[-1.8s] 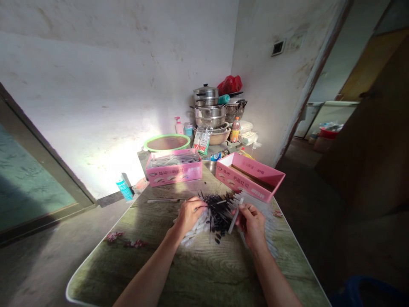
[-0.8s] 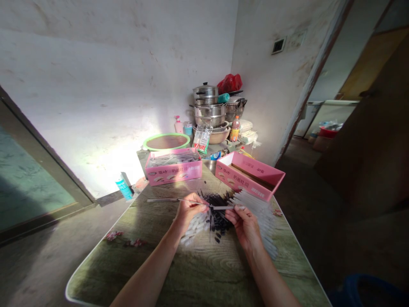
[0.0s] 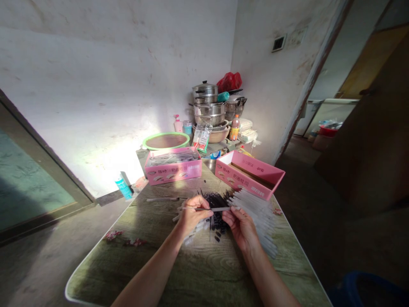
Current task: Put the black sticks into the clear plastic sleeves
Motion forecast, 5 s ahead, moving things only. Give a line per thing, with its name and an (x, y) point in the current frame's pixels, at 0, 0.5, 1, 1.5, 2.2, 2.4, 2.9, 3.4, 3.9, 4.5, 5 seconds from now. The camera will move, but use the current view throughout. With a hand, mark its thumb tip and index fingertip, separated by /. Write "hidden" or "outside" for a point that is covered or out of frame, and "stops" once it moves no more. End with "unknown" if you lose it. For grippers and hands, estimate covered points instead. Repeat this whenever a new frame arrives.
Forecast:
clear plastic sleeve: (222, 209) (228, 208) (236, 208) (231, 222) (227, 226) (227, 226) (229, 217) (232, 210) (233, 209) (232, 212) (227, 208)
left hand: (213, 213)/(207, 210) (198, 200)/(197, 195) (197, 205)/(199, 206) (194, 214)/(196, 215) (205, 205)/(206, 204) (205, 205)/(207, 204) (209, 212)/(209, 210) (199, 203)/(199, 201) (208, 219)/(212, 218) (206, 209)/(213, 208) (211, 207)/(209, 205)
right hand: (230, 208)/(232, 209) (239, 205)/(241, 207) (242, 204)/(242, 205) (230, 207)/(224, 208) (224, 210)/(214, 212) (224, 210)/(215, 214) (234, 206)/(234, 208) (237, 205)/(241, 209) (238, 204)/(242, 210) (237, 205)/(239, 210) (236, 207)/(239, 209)

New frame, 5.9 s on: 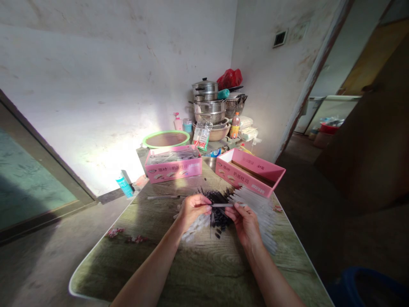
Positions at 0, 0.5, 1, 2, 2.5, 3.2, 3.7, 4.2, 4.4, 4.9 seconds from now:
left hand: (212, 207)/(210, 204) (212, 208)/(210, 205) (212, 207)/(210, 204) (211, 206)/(209, 205) (208, 200)/(208, 207) (210, 205)/(208, 210) (212, 208)/(209, 210) (213, 211)/(209, 216) (212, 211)/(208, 218) (213, 215)/(211, 213)

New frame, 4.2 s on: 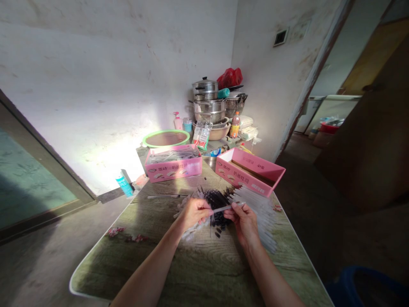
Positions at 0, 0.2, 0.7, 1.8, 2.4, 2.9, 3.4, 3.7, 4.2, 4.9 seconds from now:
clear plastic sleeve: (225, 208) (225, 208) (228, 206) (222, 213) (214, 212) (214, 213) (214, 214) (213, 211) (211, 205) (160, 203)
left hand: (213, 211)/(209, 215) (212, 210)/(208, 217) (213, 214)/(211, 212) (201, 201)/(205, 199) (203, 203)/(204, 202) (206, 205)/(206, 205) (209, 208)/(207, 208) (201, 196)/(205, 192) (199, 204)/(202, 203) (158, 200)/(162, 196)
right hand: (233, 204)/(235, 209) (232, 204)/(234, 208) (231, 204)/(230, 209) (222, 211)/(219, 214) (218, 216)/(215, 222) (217, 216)/(214, 221) (219, 216)/(218, 226) (218, 214)/(215, 220) (222, 210)/(219, 211) (231, 207)/(228, 207)

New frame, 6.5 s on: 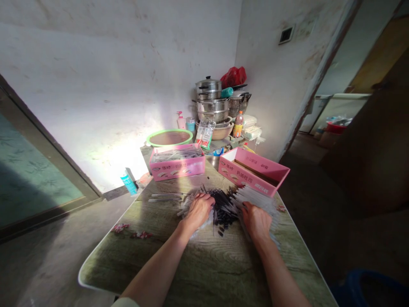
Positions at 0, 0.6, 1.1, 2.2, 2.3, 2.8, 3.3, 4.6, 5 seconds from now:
clear plastic sleeve: (241, 204) (246, 197) (240, 204) (226, 214) (235, 206) (219, 218) (242, 201) (229, 207) (235, 205)
thin black stick: hidden (216, 202) (212, 197) (215, 198) (215, 198) (210, 203) (216, 203) (212, 213) (220, 211)
left hand: (211, 206)/(214, 207) (210, 202)/(213, 203) (206, 198)/(207, 198) (203, 196)/(203, 198) (201, 195)/(201, 198) (207, 196)/(208, 198) (214, 204)/(217, 208) (215, 202)/(217, 205) (194, 186)/(205, 188)
right hand: (245, 208)/(244, 207) (246, 201)/(247, 204) (243, 200)/(242, 206) (227, 213)/(226, 213) (234, 207)/(233, 207) (217, 219)/(216, 220) (243, 200)/(243, 204) (229, 206)/(230, 208) (237, 205)/(236, 204)

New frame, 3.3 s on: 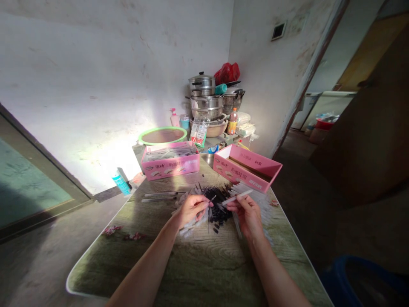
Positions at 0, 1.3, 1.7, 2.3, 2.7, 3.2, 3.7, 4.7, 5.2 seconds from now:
clear plastic sleeve: (236, 198) (223, 204) (229, 202) (230, 202) (236, 199) (234, 200) (234, 201) (228, 202) (228, 202)
thin black stick: (210, 200) (206, 211) (215, 208) hidden hidden hidden hidden hidden hidden
left hand: (208, 202)/(211, 205) (210, 199)/(212, 203) (187, 185)/(199, 186) (198, 197)/(199, 196) (216, 217)/(219, 213) (214, 215)/(216, 217) (211, 203)/(212, 203) stops
right hand: (237, 197)/(237, 200) (223, 203)/(224, 205) (231, 202)/(230, 201) (232, 201)/(232, 200) (238, 198)/(238, 199) (235, 199)/(235, 200) (234, 199)/(235, 201) (229, 201)/(229, 200) (228, 201)/(229, 200)

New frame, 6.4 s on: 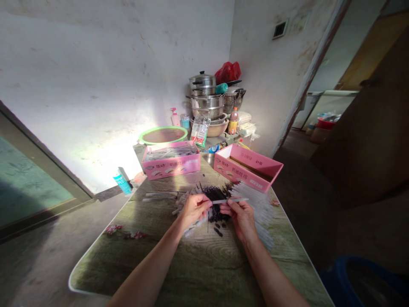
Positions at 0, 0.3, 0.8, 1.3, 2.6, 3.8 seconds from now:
clear plastic sleeve: (228, 201) (228, 202) (228, 202) (228, 201) (231, 202) (215, 210)
left hand: (213, 202)/(210, 206) (211, 199)/(210, 206) (212, 201)/(211, 207) (213, 203)/(211, 207) (203, 212)/(203, 213) (199, 199)/(203, 197)
right hand: (228, 201)/(229, 200) (228, 201)/(230, 200) (229, 201)/(229, 201) (228, 201)/(229, 201) (231, 200)/(229, 203) (217, 212)/(214, 212)

